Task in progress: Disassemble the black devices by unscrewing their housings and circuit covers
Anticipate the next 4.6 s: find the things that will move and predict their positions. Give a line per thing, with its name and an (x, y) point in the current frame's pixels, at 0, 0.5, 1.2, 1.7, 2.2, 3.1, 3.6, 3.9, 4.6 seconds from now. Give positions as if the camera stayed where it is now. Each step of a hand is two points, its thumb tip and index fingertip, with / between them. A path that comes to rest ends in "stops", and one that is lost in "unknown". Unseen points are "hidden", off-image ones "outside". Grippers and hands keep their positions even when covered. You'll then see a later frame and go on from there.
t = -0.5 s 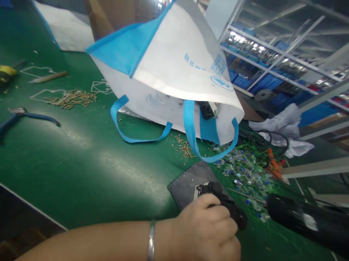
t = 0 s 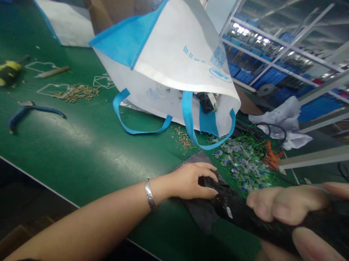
black electric screwdriver: hidden (278, 215) (308, 220) (317, 222) (311, 225) stops
black device housing: (212, 186) (209, 187) (221, 197) (226, 196) (213, 166) (211, 172) (214, 183) (207, 178) (198, 176)
white cover with circuit board: hidden hidden hidden hidden (223, 180) (227, 190) (229, 204) (221, 195) (216, 181)
left hand: (216, 196)/(219, 184) (215, 197)/(216, 187) (217, 196)/(219, 187) (220, 203)/(218, 185) (225, 183)/(212, 163) (231, 196)/(212, 166) (238, 207)/(219, 174) (228, 197)/(212, 168) (216, 172)/(212, 168)

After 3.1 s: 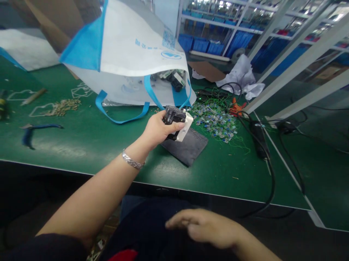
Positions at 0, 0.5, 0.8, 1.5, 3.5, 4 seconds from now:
black device housing: (173, 120) (176, 125) (174, 125) (171, 129) (176, 123) (173, 122)
white cover with circuit board: (185, 127) (188, 133) (185, 132) (183, 127) (194, 131) (187, 132)
thin translucent gasket: hidden hidden hidden hidden (190, 114) (189, 140)
left hand: (184, 126)/(176, 119) (188, 129)/(181, 122) (184, 128)/(178, 120) (178, 120)/(181, 123) (182, 119)/(178, 119) (181, 118)/(175, 118)
right hand: (192, 223)/(182, 218) (202, 211)/(192, 211) (219, 210)/(216, 223) (200, 143)/(198, 135) (198, 110)/(200, 117) (197, 144)/(190, 141)

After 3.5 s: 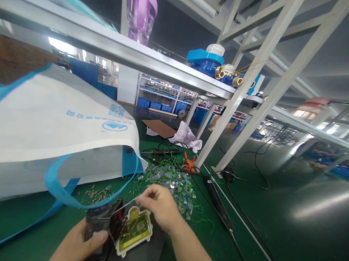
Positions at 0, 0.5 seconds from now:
white cover with circuit board: (135, 231) (127, 230)
thin translucent gasket: (127, 205) (129, 251)
right hand: (136, 199)/(143, 202) (141, 255)/(131, 251)

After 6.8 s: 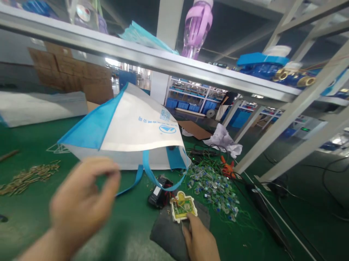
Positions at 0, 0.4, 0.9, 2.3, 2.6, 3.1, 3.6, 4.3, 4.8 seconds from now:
white cover with circuit board: (183, 207) (183, 202) (183, 202) (183, 205) (183, 207) (192, 196) (189, 207) (173, 230) (173, 230)
thin translucent gasket: hidden hidden hidden (184, 216) (184, 217) (183, 217) (153, 220) (58, 164) (88, 195)
right hand: (189, 227)/(186, 217) (192, 214)/(189, 216) (189, 213)/(187, 214) (191, 208)/(188, 203) (189, 211)/(185, 206) (198, 199)/(193, 201) (197, 215)/(194, 204) (208, 203)/(204, 203) (224, 208)/(222, 212)

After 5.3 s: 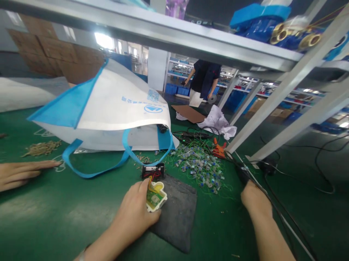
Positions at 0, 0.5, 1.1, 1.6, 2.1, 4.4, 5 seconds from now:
black electric screwdriver: (250, 185) (253, 154) (187, 144) (185, 147) (185, 143) hidden hidden
black device housing: (153, 172) (153, 172) (153, 172) (153, 172) (153, 172) (162, 171) (162, 174)
white cover with circuit board: (155, 196) (160, 198) (157, 197) (156, 197) (154, 198) (145, 174) (145, 167)
left hand: (155, 207)/(150, 180) (165, 214)/(156, 182) (160, 213)/(158, 181) (161, 213)/(159, 182) (160, 213)/(159, 182) (134, 168)/(147, 166) (128, 161)/(149, 159)
right hand: (250, 190)/(247, 184) (238, 157)/(242, 150) (168, 153)/(179, 138) (167, 153)/(179, 138) (168, 151)/(178, 140) unknown

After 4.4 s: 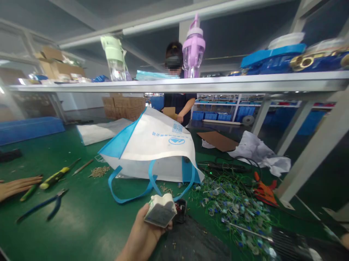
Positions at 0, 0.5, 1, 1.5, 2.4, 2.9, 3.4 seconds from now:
black electric screwdriver: hidden hidden (193, 213) (196, 227) (196, 227) (196, 227) (203, 221)
black device housing: (179, 210) (177, 214) (153, 221) (100, 201) (30, 175) (43, 176) (55, 177)
white cover with circuit board: (160, 211) (159, 204) (132, 204) (121, 213) (48, 154) (50, 162) (52, 172)
left hand: (152, 203)/(164, 202) (147, 194)/(165, 195) (127, 194)/(146, 191) (120, 202)/(136, 199) (49, 152)/(48, 158) unknown

